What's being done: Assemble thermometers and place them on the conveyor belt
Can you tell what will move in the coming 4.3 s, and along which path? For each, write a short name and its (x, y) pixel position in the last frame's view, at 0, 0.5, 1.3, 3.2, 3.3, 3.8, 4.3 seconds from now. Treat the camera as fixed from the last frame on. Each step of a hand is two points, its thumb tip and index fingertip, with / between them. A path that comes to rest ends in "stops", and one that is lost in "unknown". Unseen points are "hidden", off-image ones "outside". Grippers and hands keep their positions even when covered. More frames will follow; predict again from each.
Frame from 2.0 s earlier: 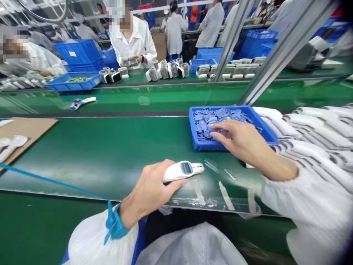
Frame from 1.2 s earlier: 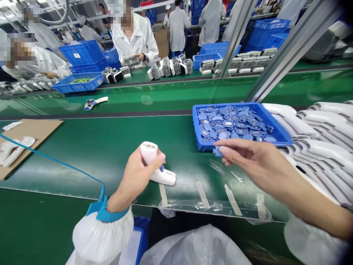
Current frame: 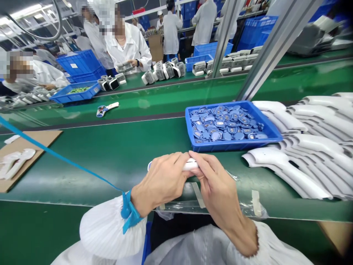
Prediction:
white infrared thermometer: (188, 164) (182, 163) (168, 175) (170, 85) stops
white infrared thermometer: (107, 109) (107, 109) (107, 109) (146, 95) (152, 100) (193, 196) (186, 163)
left hand: (190, 168)/(191, 163) (185, 161)/(182, 160) (152, 142)/(160, 162) (148, 94)/(145, 98) (153, 103)/(148, 104) (204, 193)/(203, 187) (186, 166)/(184, 162)
right hand: (199, 167)/(191, 155) (199, 166)/(193, 161) (183, 176)/(182, 183) (206, 178)/(205, 170) (211, 176)/(208, 169) (205, 191)/(200, 186) (210, 188)/(210, 189)

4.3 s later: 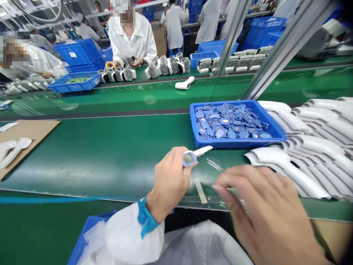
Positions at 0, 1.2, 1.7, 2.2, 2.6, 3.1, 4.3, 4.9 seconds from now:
white infrared thermometer: (194, 156) (201, 167) (205, 174) (192, 173) (200, 176) (202, 184) (207, 204) (205, 187)
white thermometer shell half: (282, 162) (282, 162) (256, 170) (224, 180) (207, 188) (200, 190) (216, 202) (209, 188)
left hand: (190, 161)/(188, 157) (198, 165)/(192, 162) (192, 158)/(197, 164) (195, 161)/(198, 166) (209, 190)/(201, 167) (216, 204)/(200, 185) (218, 202)/(214, 186) (217, 192)/(204, 178)
right hand: (218, 182)/(217, 183) (268, 173)/(277, 163) unknown

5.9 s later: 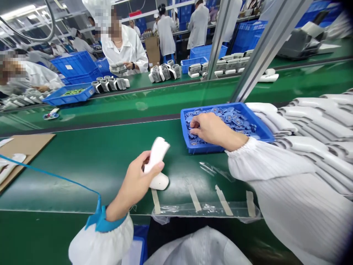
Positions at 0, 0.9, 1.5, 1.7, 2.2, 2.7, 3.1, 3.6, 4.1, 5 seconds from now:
white infrared thermometer: (157, 162) (191, 187) (199, 173) (195, 182) (190, 182) (183, 193) (202, 192) (138, 119) (160, 98) (160, 98)
small blue battery cap: hidden (202, 162) (214, 180) (219, 187) (223, 205) (203, 216) (228, 208) (162, 115) hidden hidden
white thermometer shell half: (156, 162) (189, 187) (199, 174) (195, 185) (190, 179) (183, 195) (201, 194) (138, 119) (160, 98) (160, 98)
left hand: (164, 162)/(160, 158) (203, 172)/(202, 168) (202, 179)/(198, 175) (188, 167)/(182, 176) (175, 167)/(176, 174) (175, 155)/(173, 173) (214, 202)/(201, 182) (129, 104)/(129, 114) (148, 116)/(144, 118) (151, 127)/(148, 125)
right hand: (193, 131)/(192, 130) (205, 166)/(203, 168) (210, 174)/(203, 169) (208, 188)/(203, 178) (203, 185)/(204, 201) (187, 201)/(184, 197) (207, 201)/(199, 189) (237, 192)/(235, 182) (217, 170)/(216, 171) (218, 163)/(215, 161)

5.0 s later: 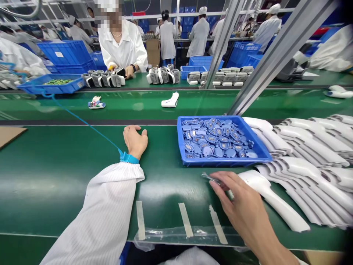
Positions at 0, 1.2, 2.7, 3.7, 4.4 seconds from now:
white infrared thermometer: (97, 103) (97, 103) (130, 93) hidden (187, 229)
left hand: (144, 131)/(140, 129) (144, 132)/(141, 130) (134, 92)/(132, 90) (204, 227)/(213, 230) (185, 209)/(182, 196)
right hand: (215, 182)/(211, 178) (205, 183)/(203, 181) (212, 187)/(206, 181) (236, 245)/(231, 251) (241, 213)/(240, 198)

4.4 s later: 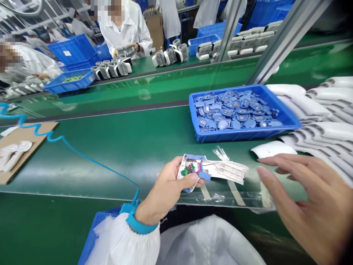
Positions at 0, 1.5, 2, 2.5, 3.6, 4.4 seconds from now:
white infrared thermometer: (208, 170) (220, 187) (222, 180) (203, 174) (200, 204) (177, 173)
white thermometer shell half: (279, 151) (279, 151) (294, 162) hidden (207, 201) (180, 173)
left hand: (203, 172)/(198, 165) (216, 187)/(217, 175) (206, 166)/(208, 173) (200, 159)/(210, 165) (219, 202)/(222, 195) (180, 177)/(180, 164)
right hand: (261, 174)/(260, 162) (218, 183)/(231, 208) (285, 167)/(289, 158) unknown

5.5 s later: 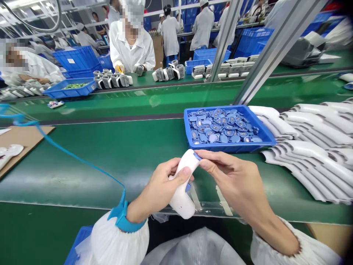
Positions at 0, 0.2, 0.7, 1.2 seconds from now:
white infrared thermometer: (184, 183) (185, 172) (193, 172) (193, 192)
white thermometer shell half: (182, 183) (186, 173) (194, 174) (193, 195)
left hand: (193, 167)/(192, 169) (194, 171)/(192, 164) (193, 178)/(192, 172) (181, 160)/(172, 182)
right hand: (201, 161)/(197, 155) (204, 165)/(198, 151) (205, 171)/(200, 165) (191, 200)/(189, 189)

